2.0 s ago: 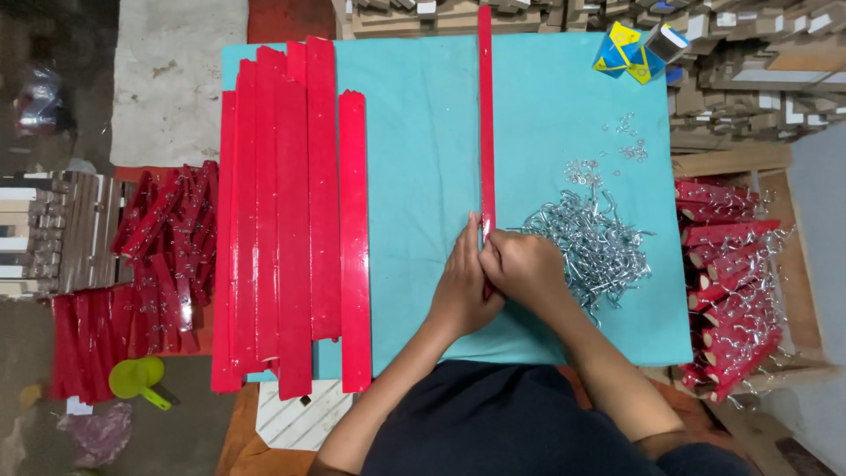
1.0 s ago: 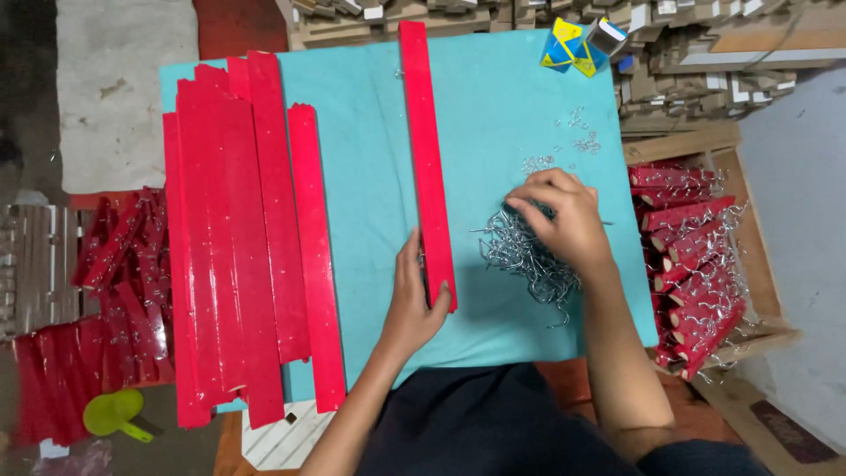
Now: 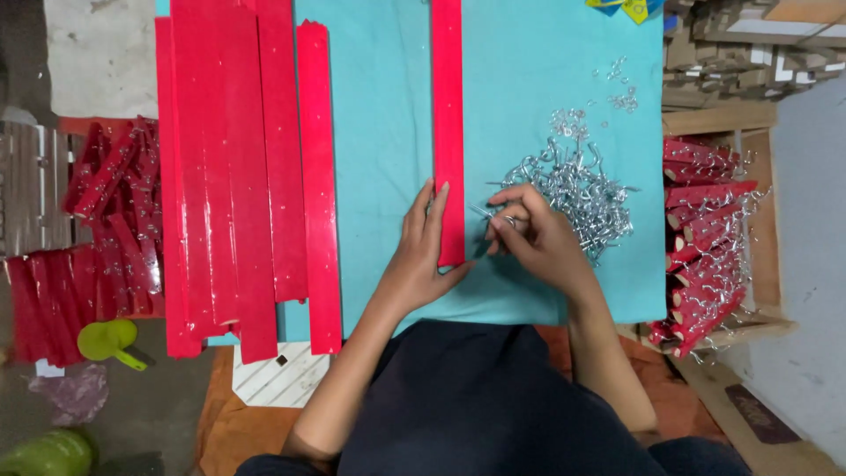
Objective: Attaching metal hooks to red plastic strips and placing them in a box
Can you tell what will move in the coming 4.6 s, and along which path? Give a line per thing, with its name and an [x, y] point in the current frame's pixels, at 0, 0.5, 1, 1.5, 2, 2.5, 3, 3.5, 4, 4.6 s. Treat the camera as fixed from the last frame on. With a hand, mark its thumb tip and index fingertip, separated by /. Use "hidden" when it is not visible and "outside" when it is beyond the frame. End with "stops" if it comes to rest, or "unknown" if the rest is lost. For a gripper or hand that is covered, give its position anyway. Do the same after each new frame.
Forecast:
metal hook: [489, 217] [464, 247] [467, 237] [475, 234] [473, 236] [473, 236] [475, 236] [453, 249] hidden hidden
left hand: [472, 263]/[448, 184] [458, 245]/[465, 236] [460, 246]/[461, 229] [440, 283]/[450, 238] [436, 280]/[449, 237] [437, 281]/[450, 236] [436, 277]/[450, 236] [439, 282]/[446, 238] [469, 290]/[472, 219] [516, 206]/[495, 148]
right hand: [492, 224]/[487, 205] [476, 248]/[463, 244] [471, 225]/[467, 225] [476, 225]/[469, 233] [480, 226]/[473, 235] [478, 231]/[473, 230] [485, 229]/[478, 231] [461, 245]/[453, 241] [458, 267]/[463, 246] [510, 196]/[508, 171]

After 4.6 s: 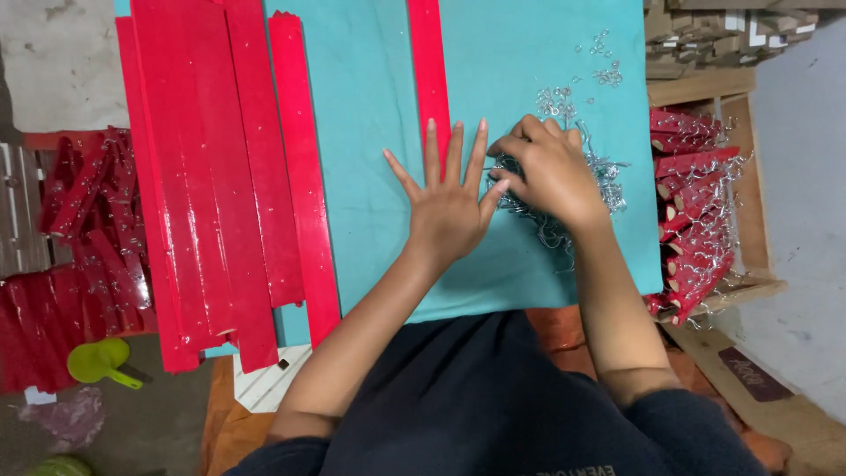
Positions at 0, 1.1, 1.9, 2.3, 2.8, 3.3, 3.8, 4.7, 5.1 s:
metal hook: hidden [556, 166] [509, 168] [510, 161] [516, 162] [514, 160] [513, 164] [513, 185] [514, 185]
left hand: [509, 186]/[484, 128] [516, 217]/[499, 149] [479, 186]/[491, 150] [473, 174]/[487, 154] [474, 169]/[489, 150] [475, 170]/[496, 153] [486, 178]/[501, 160] [486, 172]/[508, 160] [485, 182]/[509, 167]
right hand: [501, 177]/[498, 151] [570, 140]/[562, 147] [510, 175]/[534, 139] [507, 167]/[559, 128] [510, 170]/[534, 170] [510, 171]/[531, 173] [512, 183]/[534, 162] [524, 187]/[520, 168] [514, 178]/[518, 162]

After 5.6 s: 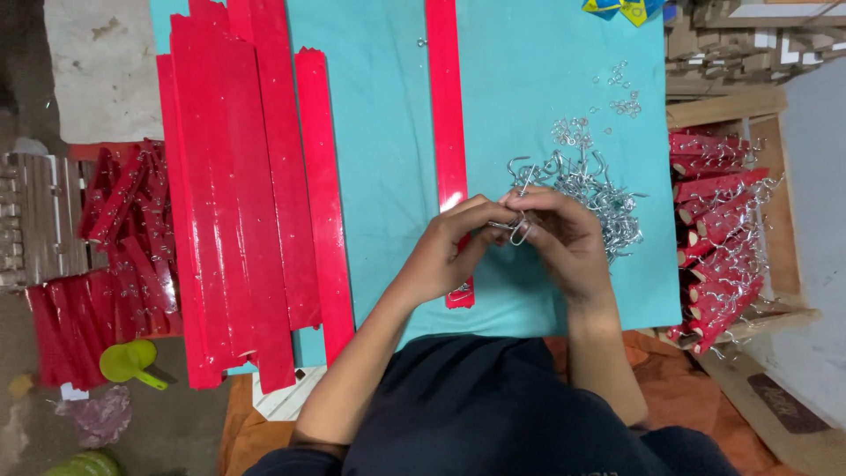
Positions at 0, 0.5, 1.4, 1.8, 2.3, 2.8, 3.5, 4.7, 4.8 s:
red plastic strip: [448, 143] [448, 143] [448, 143] [448, 143] [448, 143] [448, 143] [448, 143] [450, 161] [448, 165]
metal hook: [520, 230] [503, 229] [476, 202] [470, 203] [458, 215] [456, 236] stops
metal hook: [500, 226] [489, 222] [422, 186] [412, 185] [425, 174] [436, 182] [463, 160] [450, 156] [448, 156]
left hand: [498, 228]/[525, 220] [487, 228]/[500, 233] [419, 204]/[422, 201] [412, 202]/[415, 198] [424, 186]/[431, 182] [430, 192]/[438, 182] [424, 183]/[431, 154] [443, 66]/[451, 59] [441, 56]/[449, 43]
right hand: [524, 225]/[521, 197] [503, 208]/[499, 204] [473, 202]/[475, 198] [466, 212]/[467, 210] [457, 221]/[460, 222] [459, 244]/[458, 223] [469, 156]/[460, 153] [458, 158]/[456, 167] [459, 160]/[458, 167]

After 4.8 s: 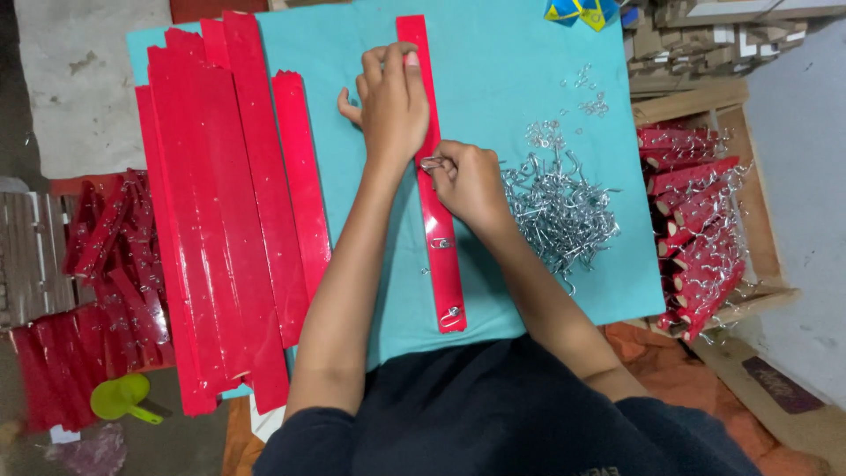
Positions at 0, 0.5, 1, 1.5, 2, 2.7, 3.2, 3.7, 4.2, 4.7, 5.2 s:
red plastic strip: [430, 172] [432, 166] [432, 164] [432, 172] [431, 173] [431, 173] [431, 173] [430, 174] [432, 174] [434, 194] [432, 192]
metal hook: hidden hidden hidden [485, 147] [447, 94] [439, 82] [442, 83] [432, 86] [431, 96] [430, 106] [430, 115]
left hand: [416, 70]/[423, 57] [456, 79]/[444, 81] [463, 84]/[440, 77] [417, 82]/[425, 73] [434, 112]/[440, 99] [382, 77]/[392, 67] [389, 81]/[398, 71] [390, 65]/[400, 51] [429, 18]/[432, 18] [425, 47]/[424, 32] [425, 45]/[422, 34]
right hand: [441, 167]/[439, 174] [446, 173]/[454, 182] [484, 170]/[480, 143] [498, 144]/[507, 149] [455, 105]/[467, 81] [442, 67]/[446, 87] [446, 64]/[452, 89] [435, 76]/[445, 92] [439, 100]/[440, 111] [433, 110]/[437, 117] [530, 161]/[545, 164]

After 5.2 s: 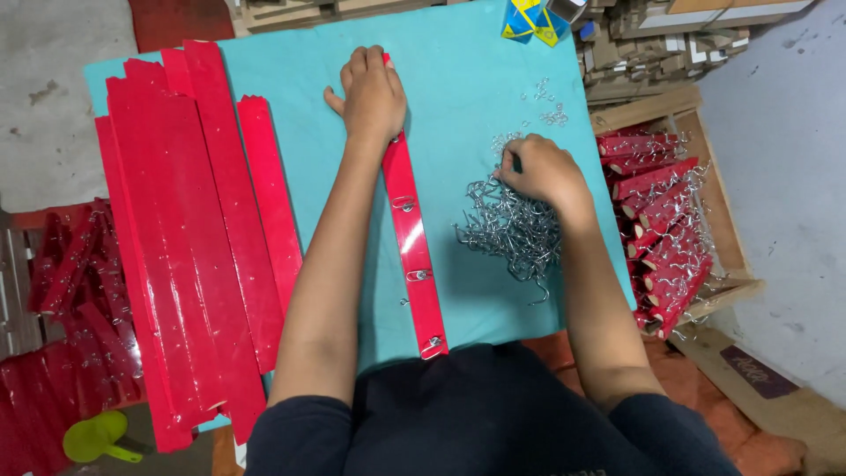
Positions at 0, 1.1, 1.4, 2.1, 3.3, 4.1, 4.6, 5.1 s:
red plastic strip: [403, 205] [406, 203] [409, 202] [409, 202] [411, 206] [410, 200] [412, 197] [395, 186]
metal hook: hidden [449, 114] [393, 60] [371, 44] hidden [362, 68] [371, 41] [341, 28]
left hand: [386, 64]/[383, 53] [352, 49]/[370, 41] [355, 59]/[361, 44] [369, 81]/[362, 47] [371, 12]/outside [385, 77]/[344, 72] [391, 100]/[389, 105] [379, 102]/[377, 120]
right hand: [496, 170]/[510, 172] [460, 96]/[469, 93] [403, 39]/[422, 46] [402, 20]/[415, 36] [405, 61]/[411, 72] [378, 60]/[383, 59] [381, 21]/outside [398, 75]/[403, 51]

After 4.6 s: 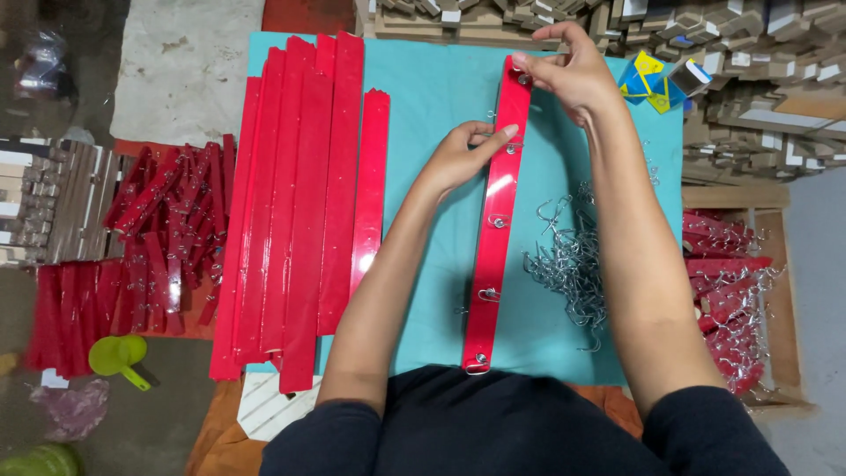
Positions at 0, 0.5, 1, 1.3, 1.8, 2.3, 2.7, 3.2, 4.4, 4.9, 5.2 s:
red plastic strip: [497, 218] [490, 204] [493, 206] [494, 207] [499, 207] [489, 202] [488, 202] [483, 210] [691, 270] [831, 320] [796, 276]
metal hook: [488, 294] [488, 294] [488, 294] [488, 294] [488, 294] [483, 297] [482, 296] [478, 295] [650, 340] [650, 340] hidden
left hand: [512, 127]/[500, 131] [502, 126]/[492, 141] [509, 128]/[497, 123] [507, 132]/[496, 125] [511, 133]/[502, 125] [499, 131]/[488, 123] [497, 130]/[487, 121] [491, 127]/[479, 122] [597, 384]/[634, 315] [732, 382]/[750, 338] [732, 309]/[738, 280]
right hand: [517, 57]/[534, 39] [524, 107]/[531, 87] [497, 211]/[502, 198] [486, 221]/[495, 200] [483, 224]/[496, 201] [478, 283]/[495, 216] [475, 318]/[499, 225] [468, 311]/[494, 219] [619, 331]/[685, 265] [776, 328]/[791, 309] [795, 265]/[776, 277]

